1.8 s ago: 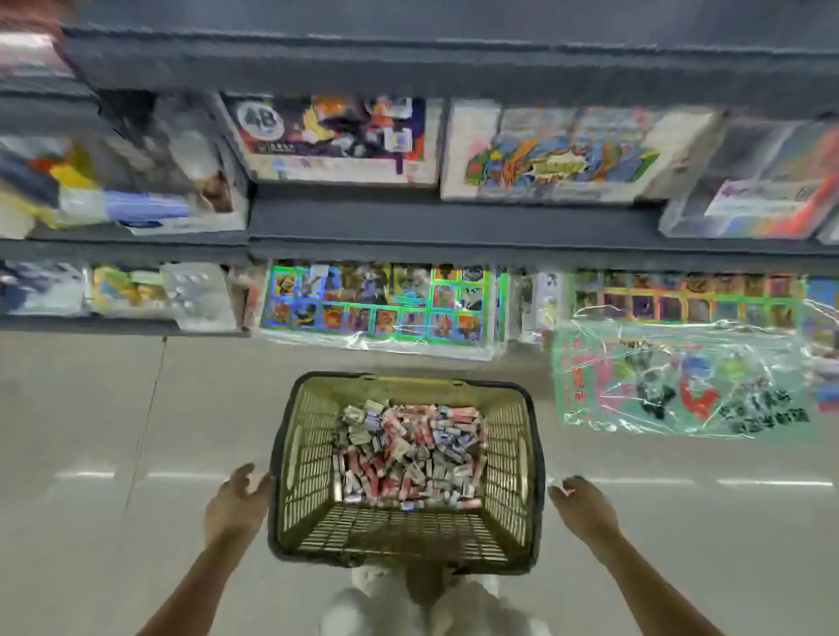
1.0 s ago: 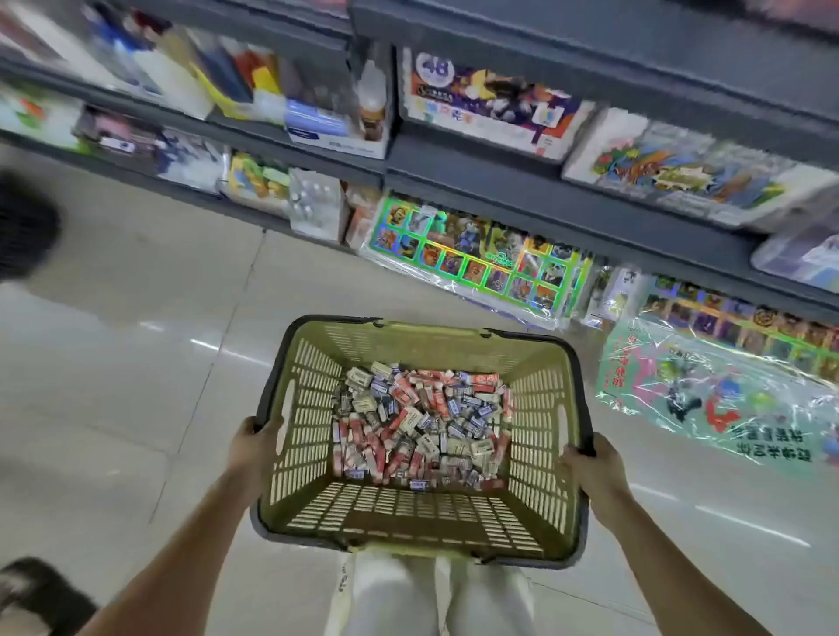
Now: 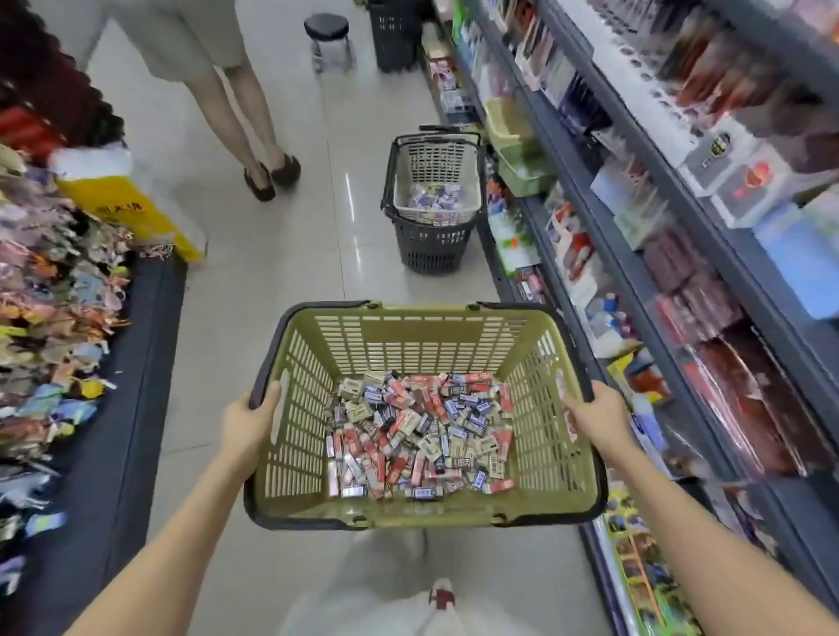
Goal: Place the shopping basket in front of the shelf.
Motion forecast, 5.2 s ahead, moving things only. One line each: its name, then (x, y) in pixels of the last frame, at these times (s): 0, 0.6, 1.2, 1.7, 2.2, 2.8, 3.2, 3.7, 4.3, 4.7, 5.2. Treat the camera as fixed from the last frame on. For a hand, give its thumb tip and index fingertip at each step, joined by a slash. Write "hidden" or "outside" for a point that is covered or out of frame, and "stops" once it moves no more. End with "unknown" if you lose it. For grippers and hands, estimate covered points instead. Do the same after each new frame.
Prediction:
olive green shopping basket: (425, 417) (395, 190) (338, 81) (317, 11) outside outside outside outside outside outside outside
left hand: (280, 381)/(282, 402) (282, 171)/(286, 193) (246, 67)/(250, 85) outside/(248, 8) outside outside outside outside outside outside outside
right hand: (565, 398)/(570, 406) (497, 170)/(499, 171) (415, 72)/(415, 70) (385, 5)/(390, 13) outside outside outside outside outside outside outside

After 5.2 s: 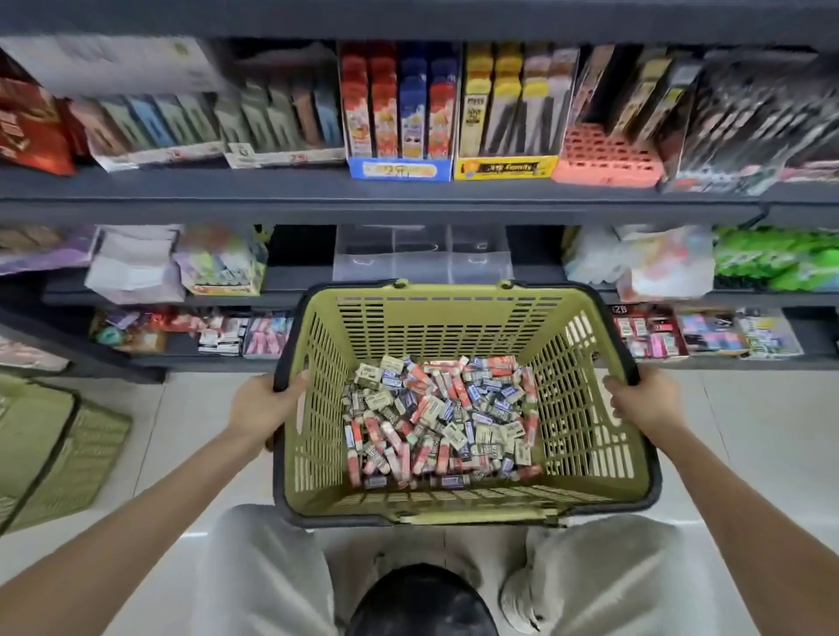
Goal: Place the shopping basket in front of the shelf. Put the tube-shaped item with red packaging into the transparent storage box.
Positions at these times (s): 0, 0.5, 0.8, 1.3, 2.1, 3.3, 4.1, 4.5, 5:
olive green shopping basket: (459, 404) (461, 415) (460, 414) (456, 427) (456, 409) stops
red and white stick eraser: hidden hidden hidden hidden hidden hidden (376, 377) (385, 382) (415, 404)
left hand: (308, 371)/(296, 400) (341, 393)/(328, 419) (335, 377)/(322, 376) (334, 380)/(322, 370) (427, 395)/(422, 389) (445, 364)/(439, 359) (394, 345)/(389, 351) (403, 356)/(398, 359) (430, 358)/(431, 359)
right hand: (608, 383)/(611, 385) (573, 395)/(583, 395) (569, 373)/(586, 367) (550, 378)/(556, 366) (446, 394)/(443, 373) (461, 357)/(456, 366) (411, 385)/(427, 389) (436, 406)/(443, 403) (412, 376)/(414, 372)

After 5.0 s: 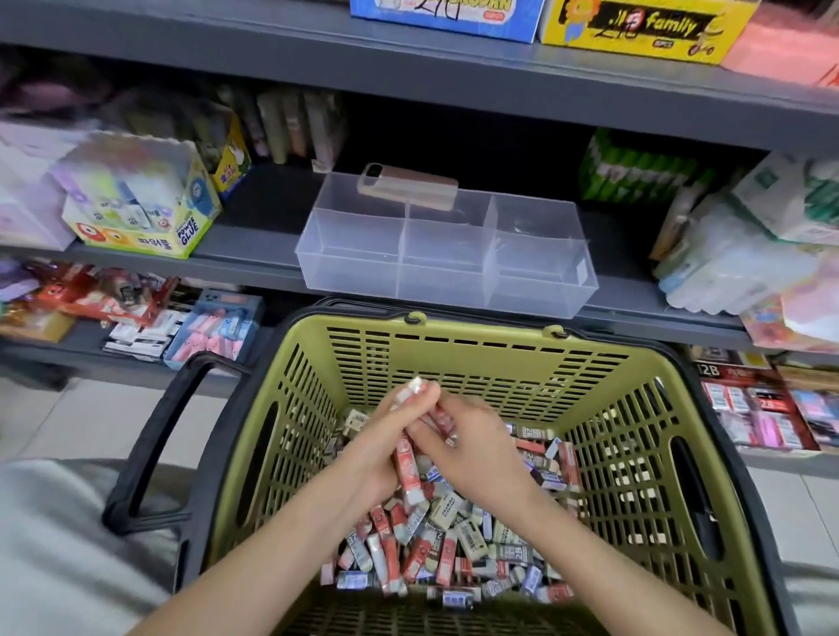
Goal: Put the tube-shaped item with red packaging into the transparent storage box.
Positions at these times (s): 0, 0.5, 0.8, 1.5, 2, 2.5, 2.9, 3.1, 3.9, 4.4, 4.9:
red and white tube-shaped eraser: hidden hidden (442, 404) (495, 265) (399, 204) (401, 240) (391, 257) (387, 258) stops
red and white stick eraser: hidden hidden hidden hidden hidden hidden hidden hidden (494, 242) (474, 254) (472, 257)
red and white stick eraser: (408, 472) (351, 427) (330, 396) (288, 317) (302, 280) (314, 315) (325, 311) (325, 299) (337, 289) (343, 283) (364, 274)
left hand: (447, 387)/(444, 393) (387, 354)/(382, 362) (368, 309)/(363, 316) (335, 248)/(319, 252) (328, 206)/(321, 215) (350, 239)/(348, 258) (358, 237)/(358, 254) (353, 221)/(349, 240) (359, 216)/(357, 227) (363, 205)/(363, 215) (386, 193)/(383, 202)
right hand: (408, 417)/(413, 411) (421, 489)/(430, 475) (435, 420)/(443, 410) (492, 274)/(501, 272) (392, 200)/(398, 218) (394, 238)/(412, 236) (387, 251)/(405, 255) (406, 253)/(401, 253) (480, 231)/(508, 260) (473, 254)/(480, 260) (469, 254)/(486, 262)

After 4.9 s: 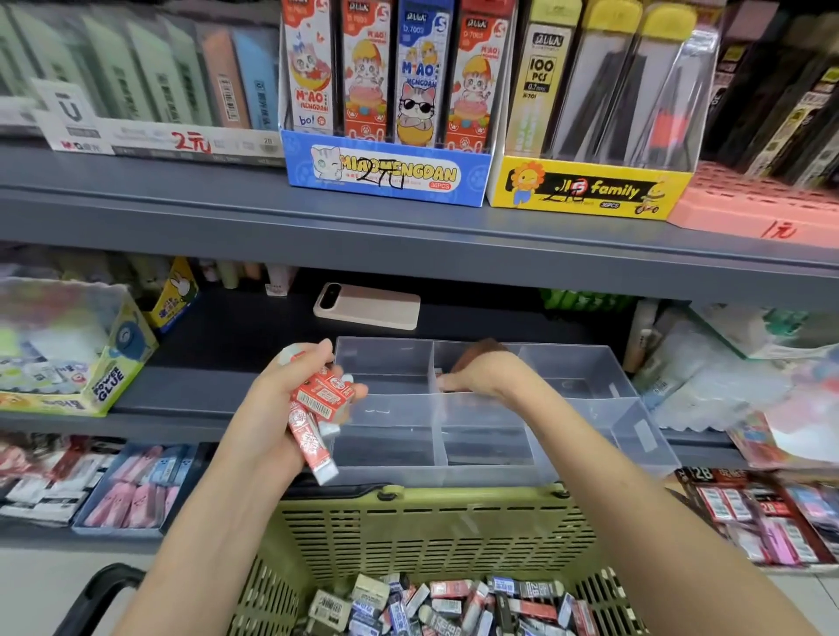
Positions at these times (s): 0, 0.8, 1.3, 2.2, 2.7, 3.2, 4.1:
red and white stick eraser: (328, 391) (440, 335) (451, 384) hidden hidden hidden hidden
red and white tube-shaped eraser: hidden (322, 402) (347, 408) (374, 398) (368, 372) (360, 395) (358, 391)
red and white stick eraser: hidden hidden hidden (350, 427) (276, 397) (282, 397) (401, 354)
red and white stick eraser: (312, 445) (288, 466) (313, 467) (335, 473) (278, 454) (283, 452) (299, 453)
left hand: (337, 347)/(334, 354) (321, 349)/(336, 358) (349, 359)/(358, 365) (355, 342)/(374, 372) (242, 336)/(286, 349) (241, 337)/(285, 351) (260, 344)/(289, 351)
right hand: (437, 382)/(456, 387) (433, 334)/(451, 372) (457, 379)/(486, 382) (377, 409)/(380, 406) (368, 359)/(399, 366) (376, 382)/(363, 381) (424, 344)/(424, 340)

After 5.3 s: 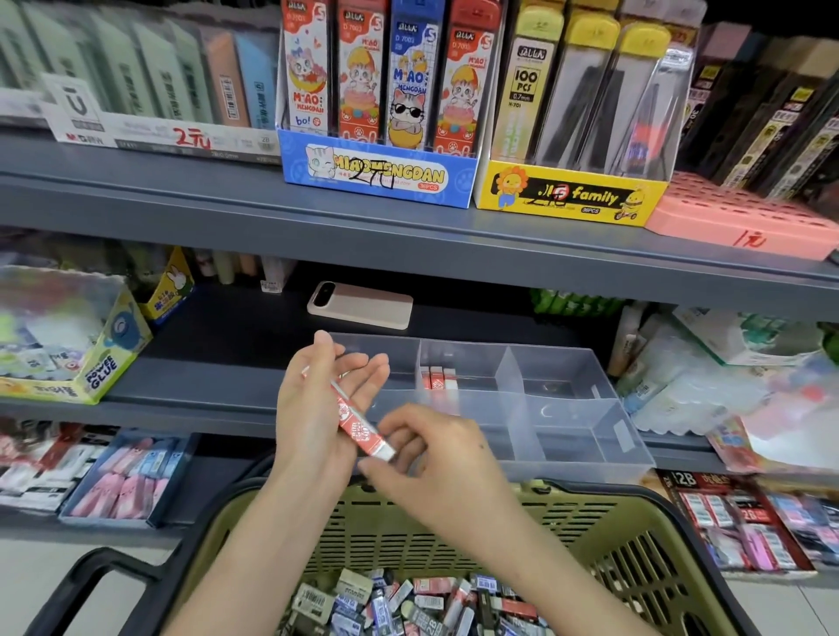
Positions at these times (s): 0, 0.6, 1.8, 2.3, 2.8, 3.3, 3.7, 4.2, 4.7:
red and white stick eraser: (363, 431) (485, 364) hidden hidden hidden hidden hidden (465, 397) (465, 397)
red and white stick eraser: hidden (394, 423) (489, 358) (499, 383) (498, 389) stops
left hand: (323, 328)/(344, 351) (391, 377)/(408, 362) (479, 352)/(472, 333) (513, 380)/(507, 383) (498, 385)/(506, 374) (492, 390)/(493, 374) (484, 359)/(493, 358) (372, 513)/(388, 506) (376, 579)/(392, 578)
right hand: (356, 461)/(364, 443) (480, 336)/(501, 337) (550, 361)/(539, 363) (565, 386)/(556, 392) (543, 406)/(538, 406) (543, 408)/(535, 409) (562, 412)/(554, 409) (465, 591)/(463, 583) (453, 609)/(460, 595)

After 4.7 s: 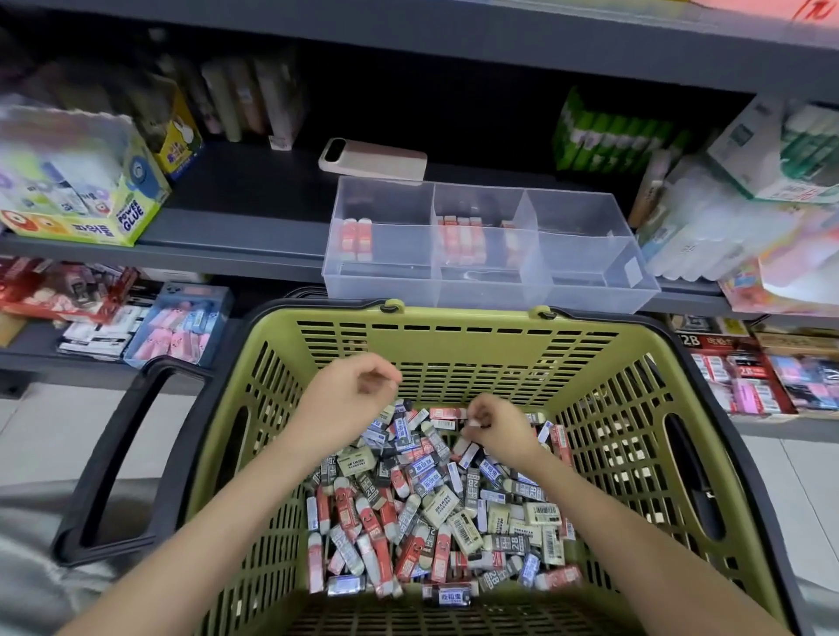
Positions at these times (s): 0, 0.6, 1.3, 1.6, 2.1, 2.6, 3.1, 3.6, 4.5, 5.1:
handful of red and white erasers: hidden (371, 390) (331, 349) (344, 364) (390, 419) (311, 377) (311, 385) (374, 376) (284, 237) (276, 241)
red and white tube-shaped eraser: hidden hidden hidden hidden hidden hidden (394, 466) (429, 339) (384, 233) (363, 225)
left hand: (396, 382)/(410, 381) (380, 367)/(395, 365) (333, 324)/(352, 318) (346, 339)/(362, 331) (422, 364)/(430, 369) (321, 349)/(341, 336) (345, 363)/(343, 340) (416, 350)/(416, 326) (288, 194)/(298, 196) (277, 201)/(284, 199)
right hand: (463, 428)/(469, 418) (433, 442)/(451, 452) (415, 480)/(446, 473) (417, 470)/(445, 426) (387, 410)/(398, 394) (341, 527)/(393, 526) (368, 464)/(389, 476) (384, 362)/(402, 336) (383, 212)/(382, 220) (333, 183)/(346, 208)

